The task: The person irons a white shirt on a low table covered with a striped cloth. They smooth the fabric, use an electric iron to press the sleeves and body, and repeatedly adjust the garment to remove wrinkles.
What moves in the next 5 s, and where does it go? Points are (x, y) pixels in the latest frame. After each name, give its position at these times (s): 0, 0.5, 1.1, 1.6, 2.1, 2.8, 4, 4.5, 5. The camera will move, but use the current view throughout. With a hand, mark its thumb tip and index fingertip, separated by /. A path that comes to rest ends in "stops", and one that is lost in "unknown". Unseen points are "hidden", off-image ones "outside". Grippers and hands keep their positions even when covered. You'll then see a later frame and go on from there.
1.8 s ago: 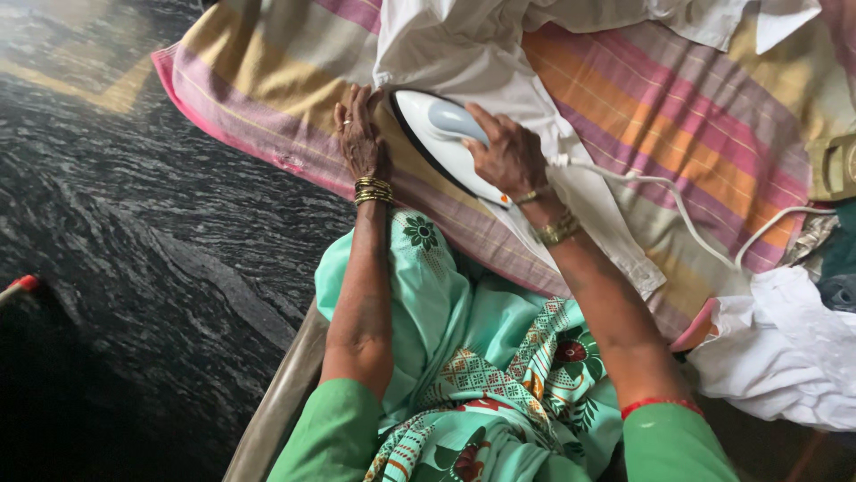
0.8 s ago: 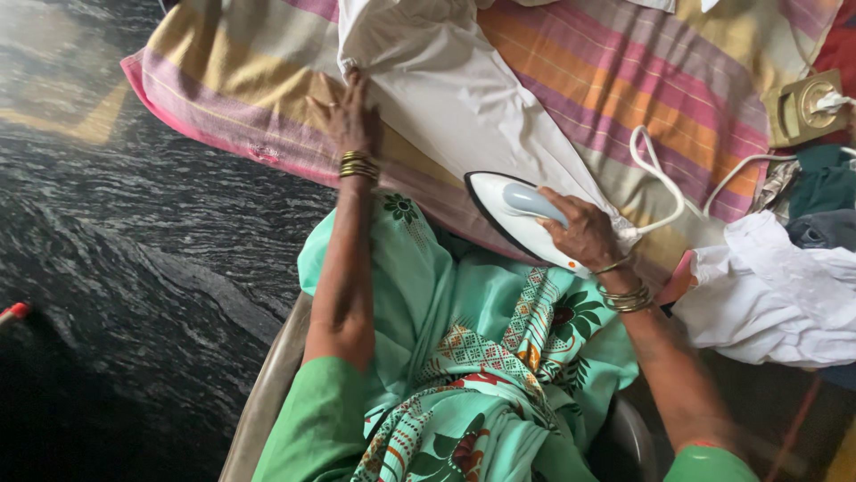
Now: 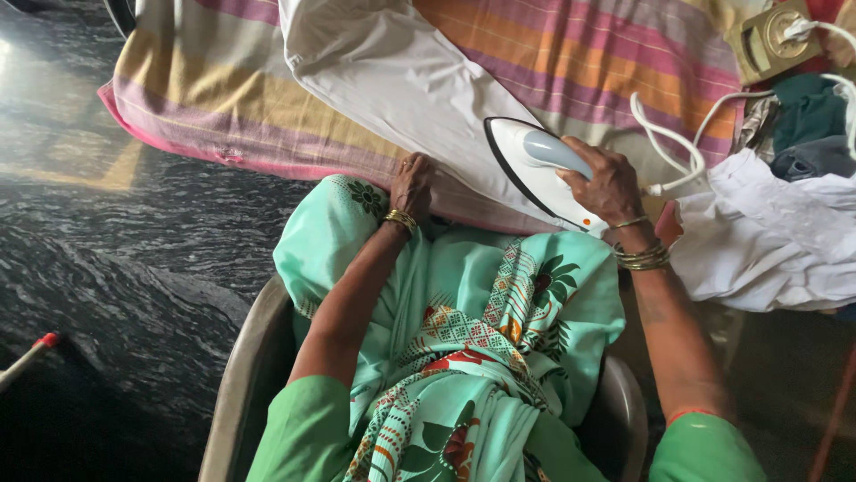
white electric iron: (542, 169) (517, 178) (516, 180) (504, 185) (470, 171) (577, 138) (580, 136) (570, 140) (533, 156)
white long-sleeved shirt: (388, 67) (388, 67) (388, 67) (388, 67) (388, 67) (361, 3) (365, 19) stops
left hand: (425, 184)/(432, 171) (432, 171)/(437, 160) (435, 183)/(437, 176) (425, 192)/(430, 170) (386, 95)/(376, 72) (410, 36)/(415, 10) (428, 54)/(423, 12) (441, 83)/(447, 40) (411, 91)/(418, 52)
right hand: (559, 171)/(564, 140) (528, 182)/(532, 149) (530, 187)/(533, 153) (521, 192)/(515, 159) (484, 180)/(481, 148) (597, 149)/(602, 113) (602, 146)/(605, 115) (588, 151)/(592, 119) (555, 166)/(551, 130)

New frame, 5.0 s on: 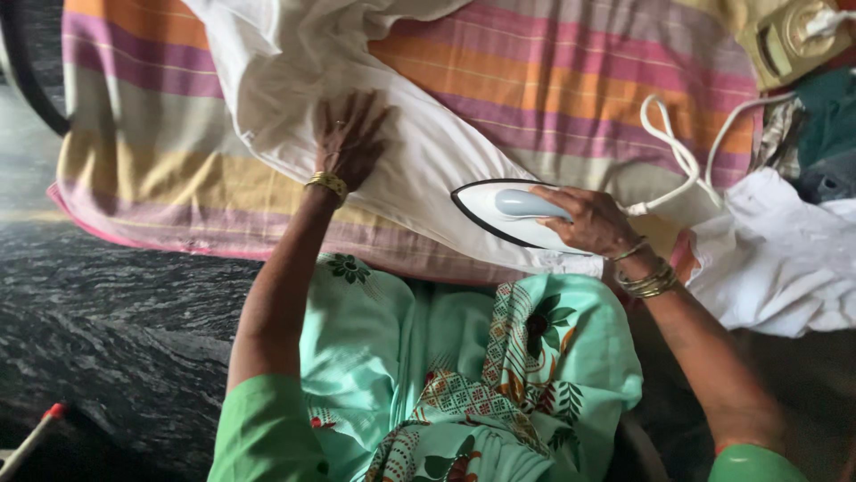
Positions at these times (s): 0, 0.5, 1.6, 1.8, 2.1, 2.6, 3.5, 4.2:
white electric iron: (515, 213) (360, 156) (295, 183) (342, 219) (323, 190) (435, 242) (753, 195) (737, 224)
left hand: (386, 146)/(387, 106) (254, 132)/(254, 101) (253, 131)/(252, 98) (262, 134)/(251, 98) (259, 129)/(253, 93) (286, 134)/(254, 93) (462, 214)/(459, 173) (458, 215)/(456, 176)
right hand: (539, 222)/(531, 185) (394, 158)/(386, 120) (344, 178)/(330, 144) (400, 221)/(388, 185) (363, 190)/(355, 155) (469, 242)/(461, 208) (739, 213)/(754, 197) (683, 238)/(694, 231)

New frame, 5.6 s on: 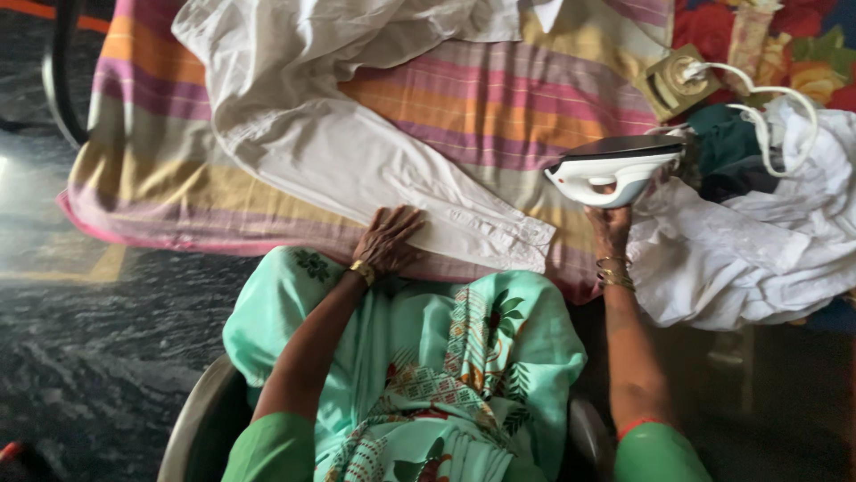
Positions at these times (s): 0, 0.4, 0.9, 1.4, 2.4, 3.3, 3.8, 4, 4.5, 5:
white long-sleeved shirt: (314, 94) (314, 94) (316, 105) (356, 114) (335, 150) (280, 166) (225, 275) (264, 172) (277, 165) (273, 152)
left hand: (421, 258)/(423, 219) (413, 241)/(420, 224) (397, 233)/(409, 219) (303, 188)/(321, 166) (204, 303)/(221, 281) (281, 322)/(263, 301) (139, 255)/(137, 234) (187, 72)/(198, 67) (323, 78)/(326, 80) (347, 78)/(355, 63)
right hand: (587, 208)/(605, 186) (501, 253)/(499, 237) (480, 252)/(465, 241) (531, 307)/(513, 294) (444, 180)/(427, 171) (302, 132)/(292, 127) (415, 198)/(401, 174) (547, 186)/(545, 172) (503, 219)/(510, 196) (529, 238)/(539, 225)

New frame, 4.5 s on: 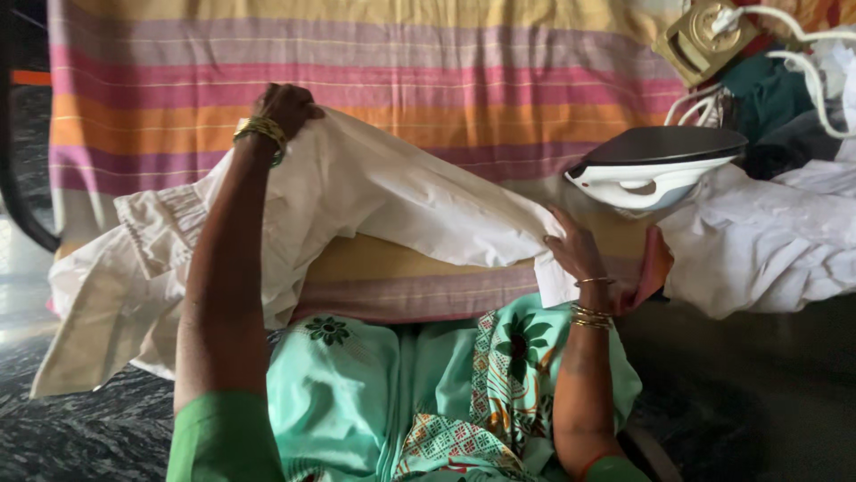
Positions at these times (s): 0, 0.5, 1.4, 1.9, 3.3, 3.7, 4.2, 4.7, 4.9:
white electric iron: (653, 167) (653, 167) (653, 167) (653, 167) (653, 167) (653, 167) (653, 167) (653, 167) (626, 154)
white long-sleeved shirt: (288, 221) (282, 217) (259, 214) (247, 233) (253, 239) stops
left hand: (314, 115)/(318, 116) (342, 117)/(347, 100) (340, 240)/(336, 204) (293, 264)/(318, 238) (381, 208)/(357, 168) (345, 195)/(327, 163) (381, 212)/(363, 177) (380, 230)/(361, 200) (379, 229)/(361, 199)
right hand: (546, 239)/(550, 211) (580, 258)/(588, 236) (595, 245)/(616, 217) (600, 245)/(621, 221) (487, 226)/(508, 200) (485, 227)/(507, 201) (518, 226)/(532, 207) (620, 210)/(658, 195) (619, 190)/(631, 178)

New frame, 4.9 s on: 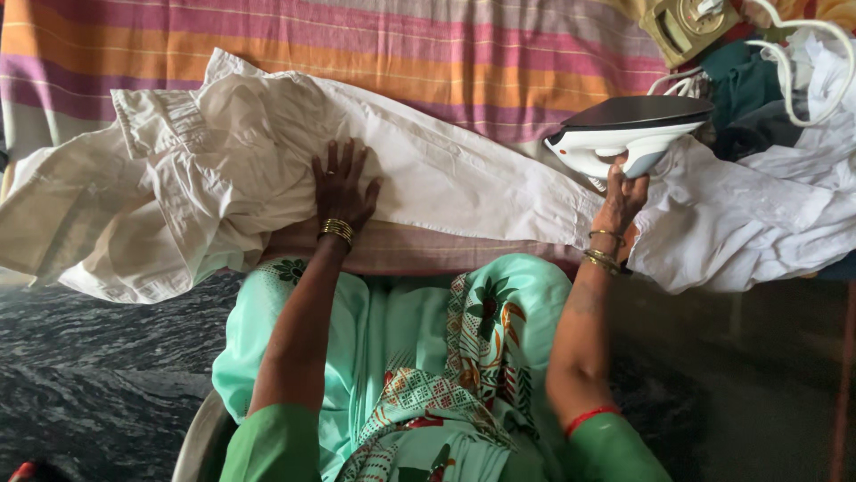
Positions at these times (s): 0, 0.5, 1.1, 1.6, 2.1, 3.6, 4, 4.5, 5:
white electric iron: (626, 137) (535, 109) (470, 186) (446, 144) (396, 112) (390, 152) (397, 187) (396, 206) (380, 172)
left hand: (379, 182)/(364, 148) (377, 181)/(366, 148) (387, 158)/(365, 118) (353, 135)/(328, 93) (330, 133)/(322, 94) (314, 128)/(316, 94) (320, 131)/(319, 98) (330, 141)/(330, 105) (328, 144)/(316, 95)
right hand: (617, 169)/(628, 160) (550, 115)/(565, 92) (471, 178)/(478, 149) (446, 138)/(447, 105) (396, 102)/(398, 71) (389, 151)/(385, 116) (403, 192)/(390, 158) (406, 214)/(393, 179) (378, 165)/(377, 132)

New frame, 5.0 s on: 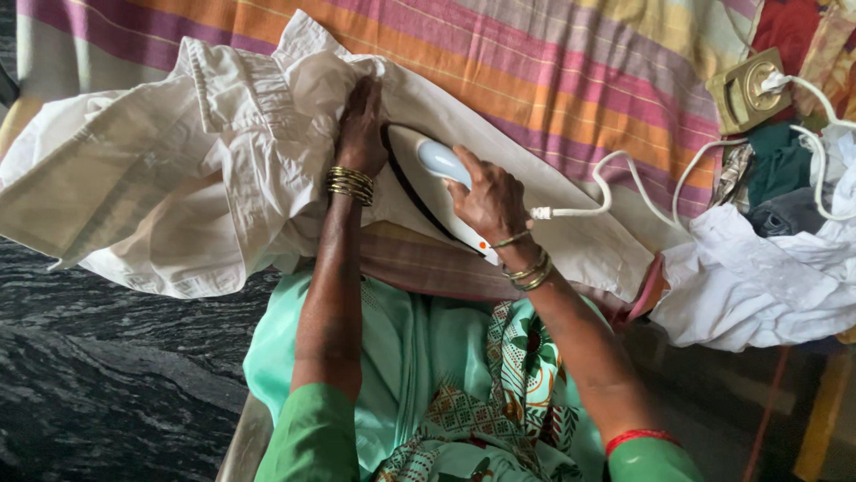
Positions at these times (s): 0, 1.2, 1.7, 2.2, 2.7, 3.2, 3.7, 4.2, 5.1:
white electric iron: (439, 185) (424, 133) (424, 205) (479, 167) (515, 186) (453, 189) (474, 232) (563, 212) (449, 144)
left hand: (373, 134)/(377, 79) (377, 125)/(375, 74) (377, 124)/(378, 79) (382, 127)/(383, 87) (398, 145)/(410, 106) (379, 116)/(391, 79) (415, 125)/(420, 92) (452, 152)/(438, 106) (370, 81)/(371, 71)
right hand: (448, 182)/(457, 148) (430, 118)/(449, 107) (428, 196)/(445, 169) (484, 154)/(502, 128) (519, 173)/(537, 147) (470, 200)/(468, 161) (493, 248)/(495, 212) (573, 210)/(587, 182) (461, 149)/(469, 113)

